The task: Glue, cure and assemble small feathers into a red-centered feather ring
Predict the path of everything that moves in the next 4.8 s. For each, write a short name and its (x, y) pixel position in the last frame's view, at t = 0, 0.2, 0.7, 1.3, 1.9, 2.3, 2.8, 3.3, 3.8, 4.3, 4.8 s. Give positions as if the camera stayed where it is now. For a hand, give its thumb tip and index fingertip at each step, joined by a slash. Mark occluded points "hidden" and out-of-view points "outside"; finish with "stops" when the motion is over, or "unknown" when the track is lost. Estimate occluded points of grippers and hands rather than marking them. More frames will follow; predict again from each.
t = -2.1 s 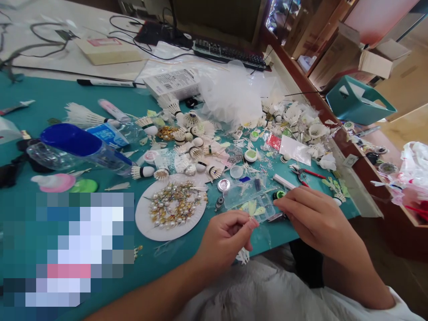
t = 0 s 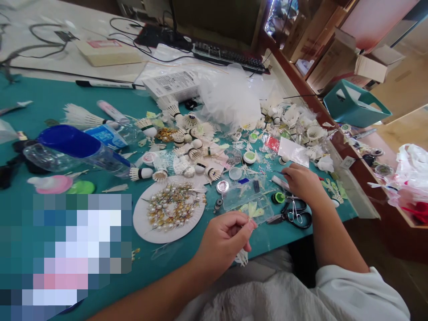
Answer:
right hand: (286, 175)/(282, 176) (286, 175)/(282, 176) (291, 179)/(283, 178) (288, 213)/(274, 214) (282, 215)/(269, 216) (281, 214)/(269, 215) (280, 215)/(268, 214) (295, 190)/(284, 186) (288, 174)/(283, 174) stops

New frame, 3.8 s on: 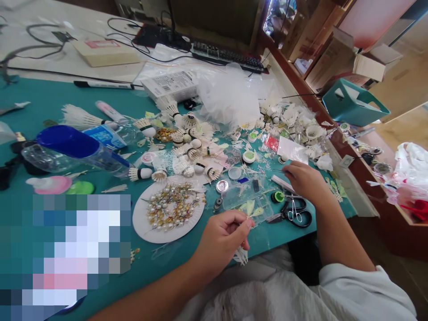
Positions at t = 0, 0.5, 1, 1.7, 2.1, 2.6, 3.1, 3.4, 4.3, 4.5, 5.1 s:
right hand: (287, 173)/(282, 173) (285, 172)/(280, 173) (285, 173)/(280, 174) (285, 174)/(280, 175) (286, 175)/(281, 175) (288, 182)/(281, 180) (287, 211)/(272, 210) (279, 209)/(266, 210) (285, 207)/(266, 208) (283, 209)/(266, 210) (278, 210)/(265, 208)

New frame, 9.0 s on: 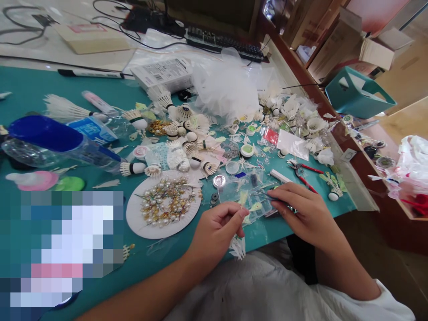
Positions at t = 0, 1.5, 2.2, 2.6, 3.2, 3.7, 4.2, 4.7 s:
thin blue applicator tool: (281, 201) (270, 198) (270, 199) (275, 202) (301, 168) stops
right hand: (275, 203)/(266, 196) (267, 202)/(262, 198) (268, 202)/(261, 198) (267, 202)/(260, 198) (303, 169)/(300, 164) (299, 169)/(295, 170) stops

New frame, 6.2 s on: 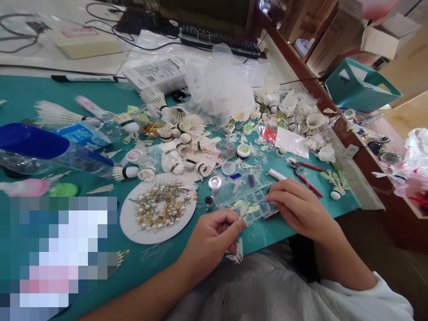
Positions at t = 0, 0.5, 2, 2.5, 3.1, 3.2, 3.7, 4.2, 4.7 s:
thin blue applicator tool: (268, 197) (268, 197) (267, 197) (280, 183) (298, 166) (299, 166) (299, 166) (298, 166) (304, 173)
right hand: (276, 202)/(265, 202) (276, 201)/(265, 203) (275, 202)/(265, 201) (285, 187)/(279, 184) (298, 168)/(294, 168) (299, 168)/(296, 167) (298, 166)/(296, 167) (297, 166)/(295, 167) (301, 174)/(300, 174)

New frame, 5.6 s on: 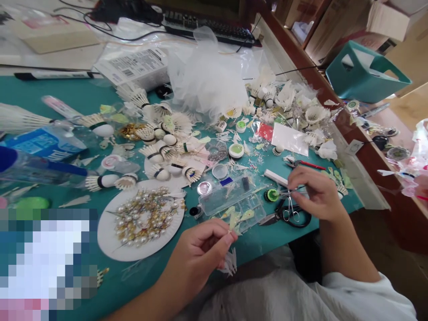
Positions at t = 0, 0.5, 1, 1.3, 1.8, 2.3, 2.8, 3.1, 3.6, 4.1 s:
thin blue applicator tool: (288, 192) (263, 212) (263, 213) (263, 213) (289, 173) (295, 167) (297, 169) (299, 171) hidden hidden
white UV curing pen light: (278, 178) (278, 178) (278, 178) (278, 178) (278, 178) (278, 178) (278, 178) (278, 178) (280, 176) (314, 157)
left hand: (235, 235)/(235, 249) (234, 236)/(234, 255) (233, 236)/(230, 263) (233, 236)/(231, 262) (236, 238)/(235, 255) (234, 237)/(234, 255) (235, 236)/(231, 258) (235, 237)/(230, 263) (234, 237)/(230, 262) (233, 235)/(228, 265)
right hand: (291, 191)/(290, 191) (264, 215)/(263, 216) (261, 217)/(260, 217) (261, 216)/(261, 216) (287, 176)/(285, 174) (295, 170)/(294, 169) (295, 171)/(292, 169) (299, 171)/(297, 173) (288, 181)/(281, 177) (300, 165)/(300, 162)

